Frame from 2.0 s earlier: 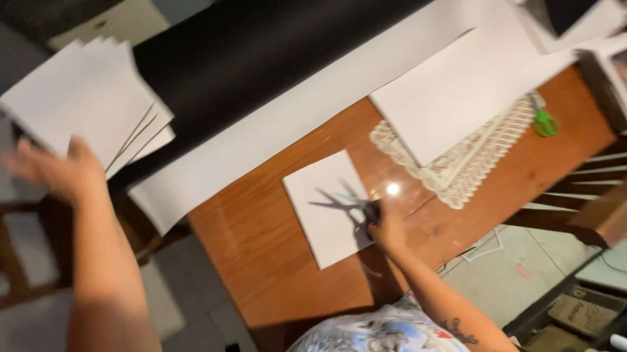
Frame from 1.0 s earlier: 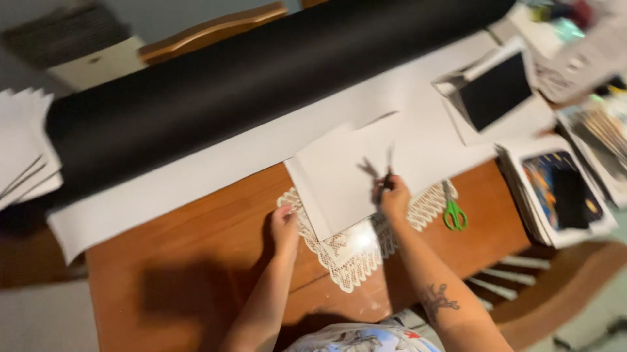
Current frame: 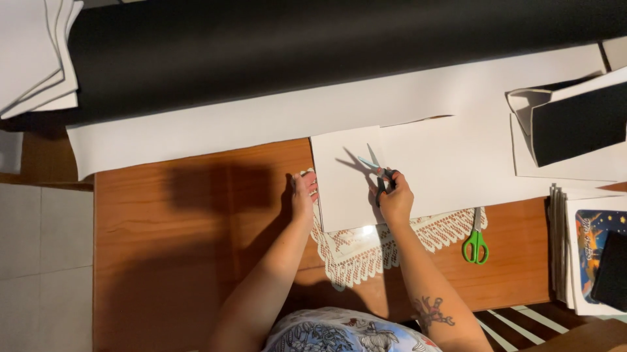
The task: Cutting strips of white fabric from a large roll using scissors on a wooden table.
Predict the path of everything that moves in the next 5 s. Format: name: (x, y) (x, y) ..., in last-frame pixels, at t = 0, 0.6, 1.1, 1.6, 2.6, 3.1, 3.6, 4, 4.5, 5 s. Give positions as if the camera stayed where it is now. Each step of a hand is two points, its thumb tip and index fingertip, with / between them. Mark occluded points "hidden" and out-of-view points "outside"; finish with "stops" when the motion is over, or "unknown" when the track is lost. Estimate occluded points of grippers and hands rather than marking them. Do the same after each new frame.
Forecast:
black-handled scissors: (380, 172) (377, 173) (426, 201) (407, 254) (404, 242) (401, 234) (400, 222) (397, 209) (393, 200) (391, 189)
left hand: (293, 175)/(311, 173) (297, 175)/(313, 174) (363, 198)/(359, 175) (378, 202)/(377, 178) (374, 201)/(377, 177) (374, 200)/(376, 176) stops
right hand: (371, 188)/(387, 180) (377, 192)/(385, 180) (408, 217)/(423, 221) (395, 264)/(403, 282) (386, 251)/(404, 269) (383, 239)/(398, 257) (379, 226)/(395, 243) (378, 217)/(390, 232) (383, 212)/(387, 223) (384, 202)/(384, 208)

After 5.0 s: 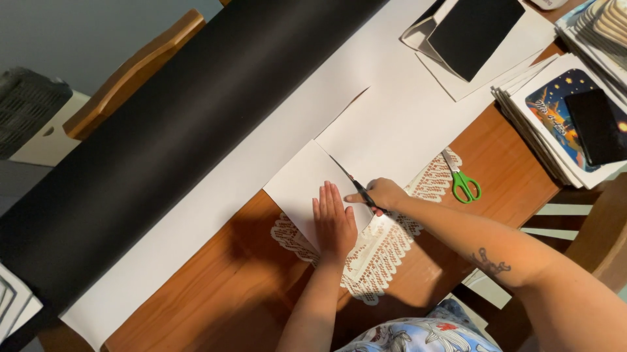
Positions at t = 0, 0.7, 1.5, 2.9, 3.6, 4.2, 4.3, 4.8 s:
black-handled scissors: (359, 187) (349, 176) (336, 164) (352, 187) (359, 182) (350, 189) (363, 181) (413, 118)
white rectangular template sheet: (318, 194) (319, 192) (322, 191) (344, 213) (340, 194) (322, 203) (327, 195) (381, 148)
white fabric rectangle: hidden hidden hidden (267, 230) outside outside outside hidden
left hand: (350, 207)/(334, 185) (351, 207)/(334, 187) (352, 208)/(333, 187) (276, 225)/(265, 223) outside (208, 273)/(197, 263) (259, 261)/(253, 250) (327, 184)/(333, 177)
right hand: (359, 203)/(365, 207) (351, 194)/(356, 198) (333, 179)/(349, 183) (362, 199)/(363, 187) (372, 197)/(370, 178) (359, 196)/(357, 188) (366, 184)/(361, 179) (419, 136)/(421, 124)

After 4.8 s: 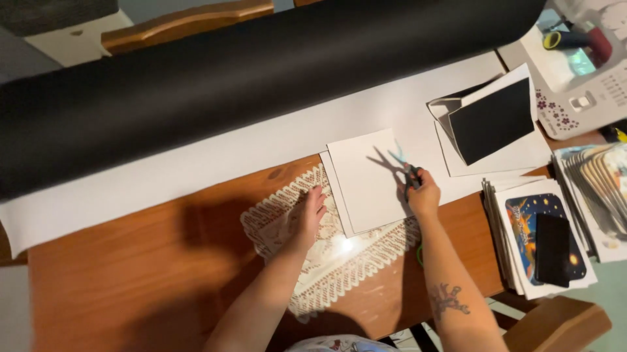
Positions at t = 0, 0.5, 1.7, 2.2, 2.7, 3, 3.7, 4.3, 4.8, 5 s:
black-handled scissors: (409, 169) (398, 179) (450, 215) (448, 257) (433, 239) (432, 235) (430, 232) (425, 219) (422, 206) (418, 201)
left hand: (310, 190)/(318, 187) (320, 187)/(333, 185) (382, 235)/(389, 192) (388, 231)/(396, 194) (391, 229)/(398, 194) (392, 227)/(399, 194) (395, 227)/(398, 190) (400, 227)/(394, 187) stops
right hand: (407, 187)/(412, 177) (395, 196)/(401, 188) (434, 224)/(443, 239) (433, 261)/(445, 280) (420, 247)/(434, 263) (418, 245)/(431, 260) (415, 241)/(433, 255) (411, 229)/(428, 243) (406, 215)/(419, 227) (408, 213)/(419, 224)

